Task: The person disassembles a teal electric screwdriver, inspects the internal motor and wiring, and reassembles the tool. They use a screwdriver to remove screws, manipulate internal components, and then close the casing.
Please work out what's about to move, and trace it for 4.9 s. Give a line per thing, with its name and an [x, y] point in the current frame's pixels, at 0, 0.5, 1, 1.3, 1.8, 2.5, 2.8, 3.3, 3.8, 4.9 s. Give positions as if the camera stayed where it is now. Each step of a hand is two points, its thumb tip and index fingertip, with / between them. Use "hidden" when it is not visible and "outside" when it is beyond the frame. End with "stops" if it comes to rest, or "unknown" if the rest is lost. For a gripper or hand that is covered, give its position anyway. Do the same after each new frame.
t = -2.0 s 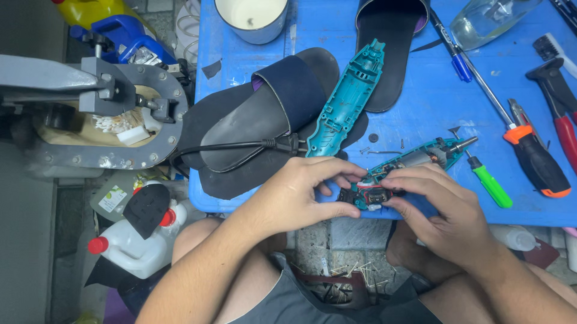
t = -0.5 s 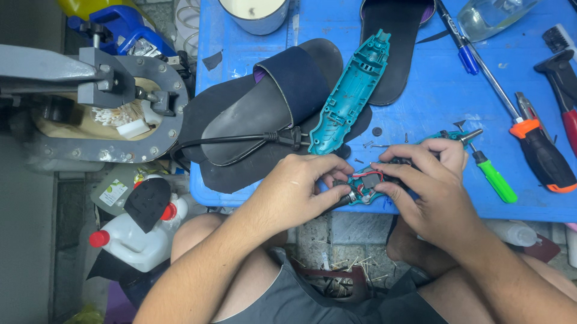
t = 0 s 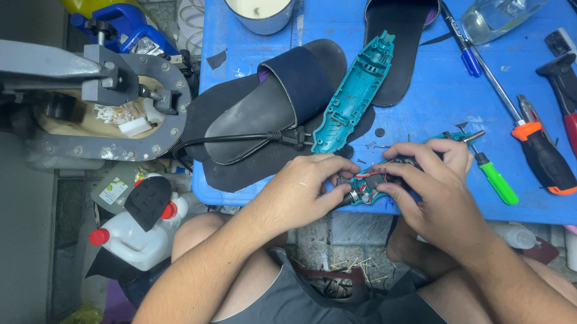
teal power tool body with exposed motor: [404, 169] [390, 174] [423, 175] [446, 183] [486, 196] [454, 197] [452, 197] [432, 192] [423, 194] [412, 195]
left hand: [347, 191]/[357, 170] [343, 198]/[355, 173] [391, 205]/[393, 180] [407, 205]/[406, 185] [442, 212]/[433, 201] [415, 215]/[409, 203] [415, 218]/[411, 203] [373, 207]/[375, 195] [369, 211]/[369, 200] [371, 201]/[369, 194]
right hand: [384, 192]/[384, 171] [371, 196]/[371, 177] [411, 201]/[418, 185] [465, 203]/[476, 187] [522, 227]/[538, 203] [458, 234]/[476, 206] [457, 235]/[475, 206] [430, 227]/[435, 206] [385, 223]/[376, 190] [394, 220]/[387, 217]

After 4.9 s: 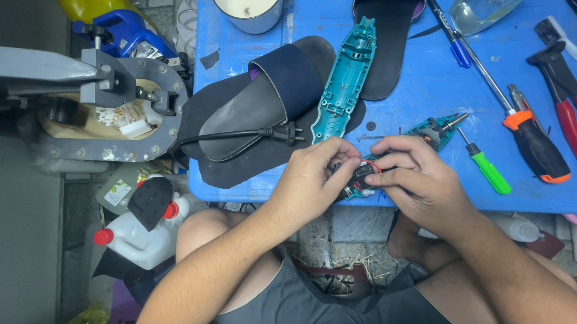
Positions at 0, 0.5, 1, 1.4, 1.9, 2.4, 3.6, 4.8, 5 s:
teal power tool body with exposed motor: [399, 155] [400, 152] [400, 150] [400, 147] [395, 147] [395, 148] [386, 153] stops
left hand: [356, 162]/[354, 157] [349, 176]/[352, 166] [347, 182]/[346, 174] [348, 191]/[345, 175] [345, 194]/[336, 170] [345, 197]/[340, 176] [329, 206]/[334, 176] [322, 182]/[331, 166] [324, 184]/[331, 168]
right hand: [382, 185]/[374, 181] [373, 190]/[369, 172] [367, 185]/[365, 166] [367, 184]/[362, 170] [371, 189]/[355, 171] [369, 190]/[353, 173] [362, 184]/[357, 172] [355, 206]/[353, 174] [349, 203]/[348, 179]

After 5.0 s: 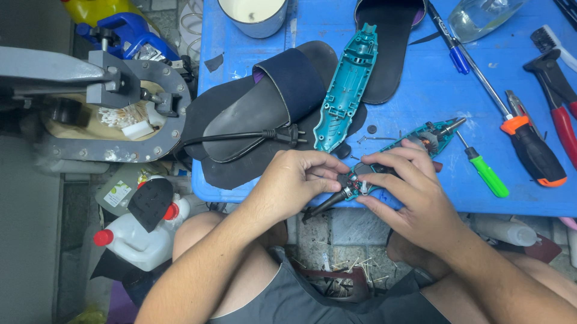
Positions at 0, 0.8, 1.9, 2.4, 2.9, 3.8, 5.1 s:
left hand: [337, 186]/[344, 170] [338, 182]/[343, 167] [334, 169]/[339, 160] [339, 167]/[345, 157] [331, 169]/[340, 158] [338, 181]/[342, 167] [347, 187]/[339, 180]
right hand: [362, 203]/[361, 181] [360, 191]/[360, 178] [349, 185]/[350, 170] [353, 182]/[356, 170] [366, 179]/[364, 168] [352, 186]/[353, 173] [388, 201]/[371, 178]

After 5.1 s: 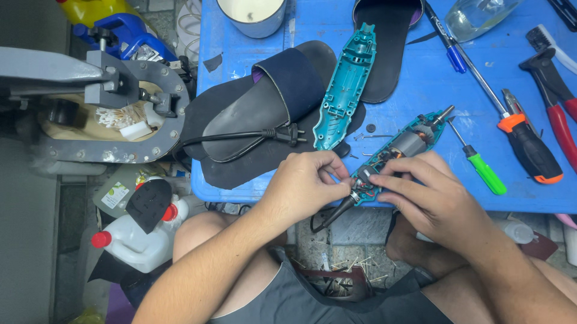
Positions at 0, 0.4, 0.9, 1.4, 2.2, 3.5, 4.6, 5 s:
teal power tool body with exposed motor: [398, 153] [399, 151] [401, 153] [404, 154] [409, 157] [391, 155] stops
left hand: [348, 187]/[339, 180] [348, 185]/[349, 173] [353, 183]/[348, 178] [358, 184]/[347, 179] [356, 176]/[350, 167] [347, 210]/[344, 179] [357, 217]/[354, 186] [359, 215]/[354, 186]
right hand: [389, 200]/[372, 177] [391, 197]/[375, 184] [382, 198]/[379, 187] [382, 199]/[379, 185] [386, 216]/[380, 193] [360, 194]/[363, 182] [368, 205]/[369, 193] [368, 206]/[365, 193]

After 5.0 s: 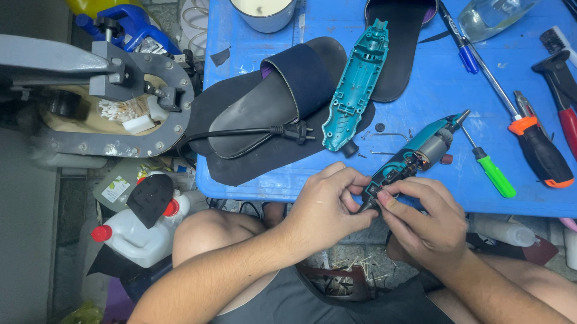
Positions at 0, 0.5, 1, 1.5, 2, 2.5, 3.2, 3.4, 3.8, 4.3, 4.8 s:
teal power tool body with exposed motor: [413, 157] [417, 156] [424, 155] stops
left hand: [374, 215]/[369, 186] [378, 217]/[373, 184] [382, 219]/[383, 183] [381, 218]/[383, 179] [383, 217]/[386, 175] [381, 214]/[382, 171] [380, 216]/[381, 169] [379, 213]/[379, 171] [376, 212]/[379, 171] [382, 215]/[384, 173] [379, 212]/[385, 171]
right hand: [382, 206]/[382, 193] [387, 205]/[389, 194] [394, 203]/[409, 191] [393, 201]/[402, 193] [393, 202]/[407, 191] [400, 198]/[410, 183] [393, 200]/[402, 186] [393, 198]/[400, 184] [390, 201]/[394, 186] [393, 204]/[396, 188] [391, 198]/[404, 187]

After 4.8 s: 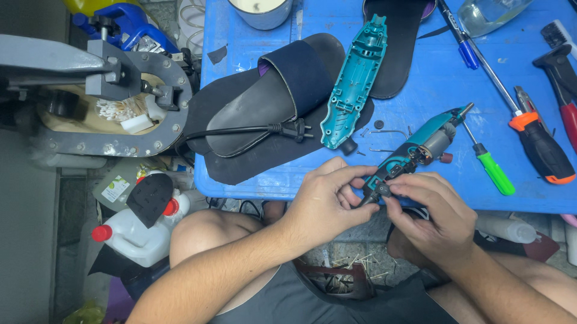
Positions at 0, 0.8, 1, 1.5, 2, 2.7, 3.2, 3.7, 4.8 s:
teal power tool body with exposed motor: [416, 151] [409, 143] [409, 142] [407, 144] [412, 146] [415, 146] [418, 142] [426, 143] [422, 146]
left hand: [374, 211]/[379, 169] [364, 203]/[354, 176] [360, 200]/[354, 172] [340, 175]/[354, 161] [346, 176]/[359, 164] [359, 174]/[364, 161] [360, 171]/[366, 156] [365, 157]/[366, 148] [366, 172]/[366, 161]
right hand: [386, 197]/[399, 185] [374, 193]/[371, 175] [372, 193]/[366, 172] [372, 191]/[362, 169] [389, 188]/[393, 169] [394, 192]/[400, 174] unknown

